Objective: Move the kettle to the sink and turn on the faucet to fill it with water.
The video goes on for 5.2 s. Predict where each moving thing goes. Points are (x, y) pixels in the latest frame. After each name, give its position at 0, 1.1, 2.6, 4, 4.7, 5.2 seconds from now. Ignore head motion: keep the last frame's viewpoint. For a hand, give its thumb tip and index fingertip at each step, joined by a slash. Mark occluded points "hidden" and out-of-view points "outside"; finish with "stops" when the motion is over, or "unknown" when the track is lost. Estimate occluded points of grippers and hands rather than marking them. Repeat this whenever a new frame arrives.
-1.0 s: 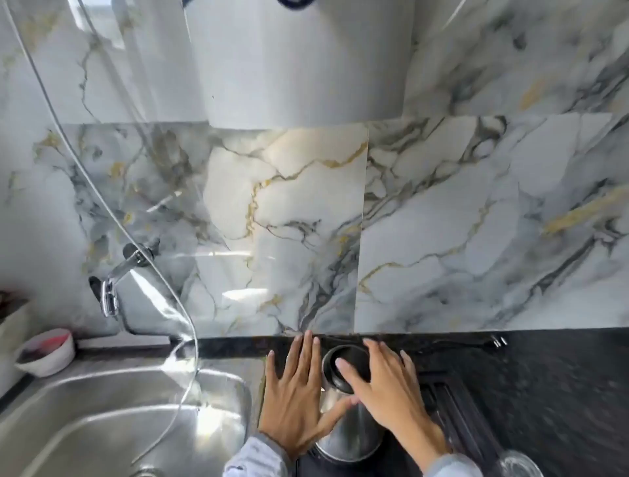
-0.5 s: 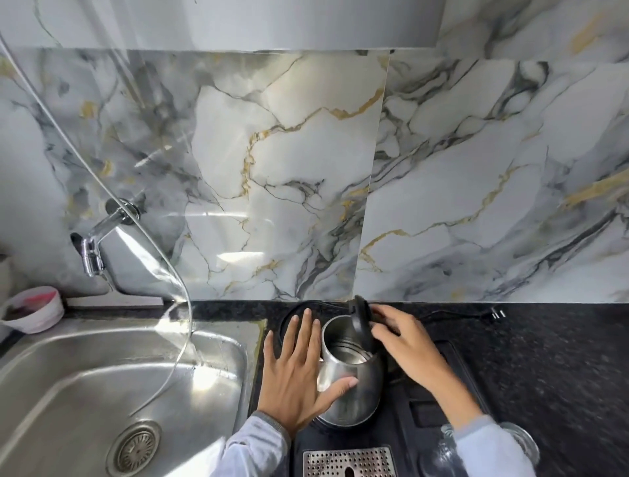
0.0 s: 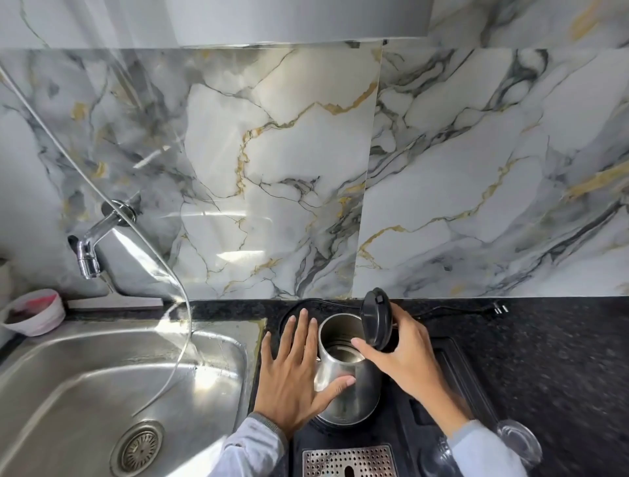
stainless steel electric kettle: (349, 374) (191, 378) (97, 327) (98, 329) (95, 327) (94, 325)
black hinged kettle lid: (376, 318) (232, 302) (126, 279) stops
left hand: (351, 377)/(311, 328) (188, 384)/(165, 316) (83, 266)/(77, 240) (77, 320)/(76, 292) (83, 260)/(94, 250) (93, 261)/(76, 264)
right hand: (352, 344)/(367, 312) (208, 328)/(217, 326) (104, 297)/(138, 296) stops

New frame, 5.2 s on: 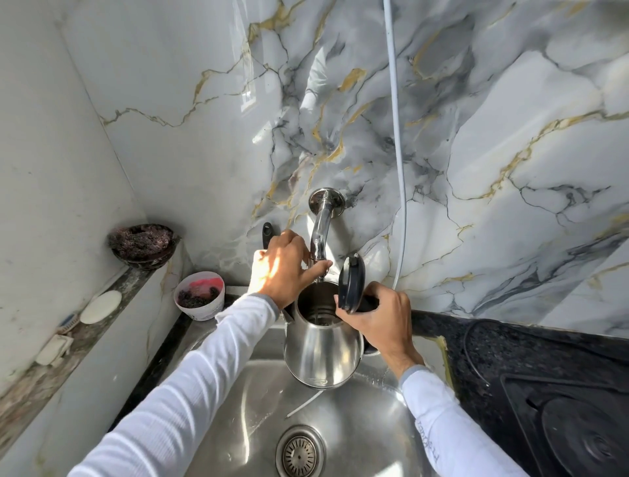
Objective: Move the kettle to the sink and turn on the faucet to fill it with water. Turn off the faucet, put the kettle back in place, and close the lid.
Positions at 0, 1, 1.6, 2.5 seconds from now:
stainless steel electric kettle: (323, 337) (536, 407) outside outside
black hinged kettle lid: (351, 283) (568, 324) outside outside
left hand: (329, 262)/(303, 263) (546, 413)/(465, 307) outside/(625, 366) outside
right hand: (336, 301)/(360, 305) (550, 359)/(569, 358) outside outside

